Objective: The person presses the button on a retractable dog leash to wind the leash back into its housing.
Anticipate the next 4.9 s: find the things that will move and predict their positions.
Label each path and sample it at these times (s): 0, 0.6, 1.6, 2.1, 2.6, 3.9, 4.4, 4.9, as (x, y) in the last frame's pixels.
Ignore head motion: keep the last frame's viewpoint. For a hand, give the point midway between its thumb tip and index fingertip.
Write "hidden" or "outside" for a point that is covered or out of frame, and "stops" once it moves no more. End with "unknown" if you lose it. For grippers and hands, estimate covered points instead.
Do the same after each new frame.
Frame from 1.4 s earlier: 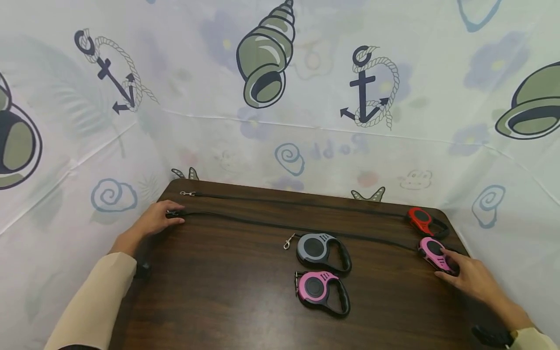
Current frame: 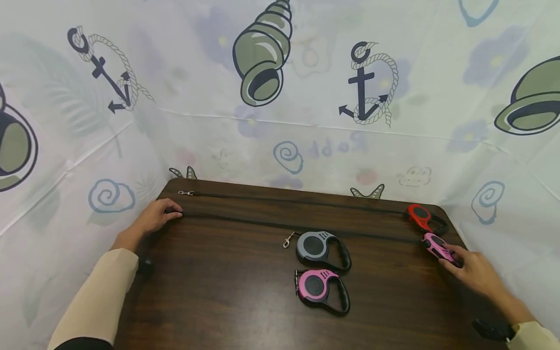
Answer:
pink retractable dog leash: (441, 249) (448, 244) (462, 256) (465, 254) (464, 257) (463, 256) (460, 256) (453, 255)
left hand: (175, 214) (173, 208) (165, 219) (165, 222) (160, 218) (157, 219) (158, 217) (164, 214)
right hand: (435, 254) (440, 244) (458, 247) unknown

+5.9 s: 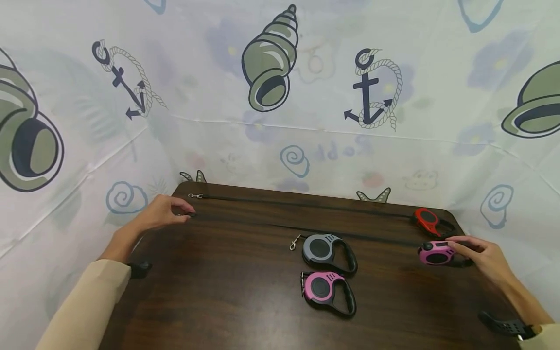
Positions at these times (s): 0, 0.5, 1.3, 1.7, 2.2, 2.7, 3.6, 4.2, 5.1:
pink retractable dog leash: (442, 254) (431, 249) (418, 247) (411, 247) (404, 246) (397, 245) (377, 241) (365, 239) (346, 237)
left hand: (185, 215) (196, 214) (211, 214) (224, 215) (233, 216) (245, 220) (255, 223) (265, 223) (280, 227)
right hand: (439, 242) (429, 238) (417, 235) (410, 235) (402, 235) (396, 235) (376, 231) (364, 228) (344, 228)

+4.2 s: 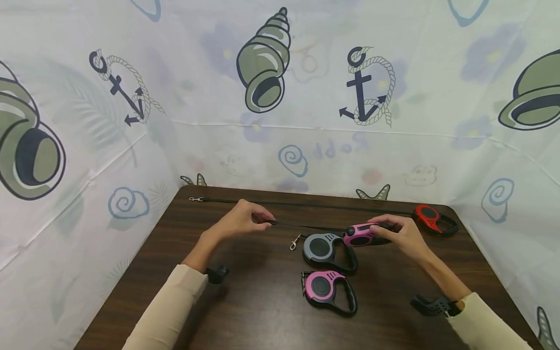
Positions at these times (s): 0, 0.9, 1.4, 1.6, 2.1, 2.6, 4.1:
pink retractable dog leash: (364, 235) (345, 235) (333, 233) (330, 234) (327, 233) (327, 223) (320, 217)
left hand: (265, 223) (279, 227) (290, 229) (293, 231) (296, 230) (298, 220) (294, 212)
right hand: (363, 225) (344, 225) (331, 224) (328, 224) (324, 224) (325, 213) (317, 207)

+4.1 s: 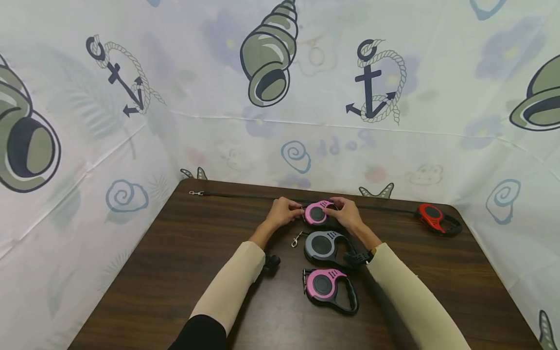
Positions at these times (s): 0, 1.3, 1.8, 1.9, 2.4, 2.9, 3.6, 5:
left hand: (296, 209) (268, 203) (237, 199) (232, 199) (215, 195) (205, 194) (205, 192) (200, 192)
right hand: (319, 204) (343, 213) (376, 217) (383, 219) (413, 223) (424, 225) (425, 224) (428, 216)

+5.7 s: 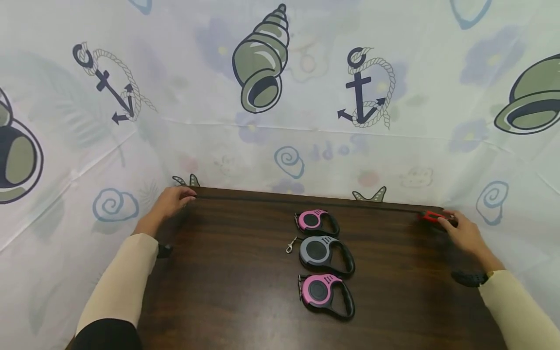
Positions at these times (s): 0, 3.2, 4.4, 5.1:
red retractable dog leash: (438, 218) (462, 248) (443, 247) (432, 244)
left hand: (188, 196) (169, 215) (175, 217) (189, 215)
right hand: (432, 214) (459, 235) (438, 236) (427, 235)

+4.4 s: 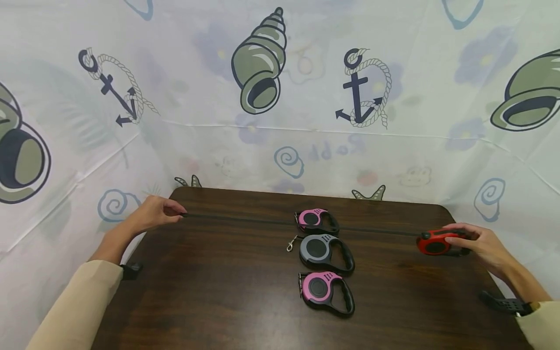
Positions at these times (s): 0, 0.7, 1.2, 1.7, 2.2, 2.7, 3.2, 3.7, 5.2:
red retractable dog leash: (441, 243) (430, 241) (422, 239) (415, 240) (404, 240) (394, 241) (387, 241) (379, 242) (345, 241)
left hand: (177, 216) (191, 215) (201, 217) (207, 220) (215, 221) (224, 223) (231, 226) (239, 227) (262, 232)
right hand: (437, 233) (425, 232) (418, 232) (410, 232) (399, 232) (390, 233) (382, 233) (375, 233) (341, 232)

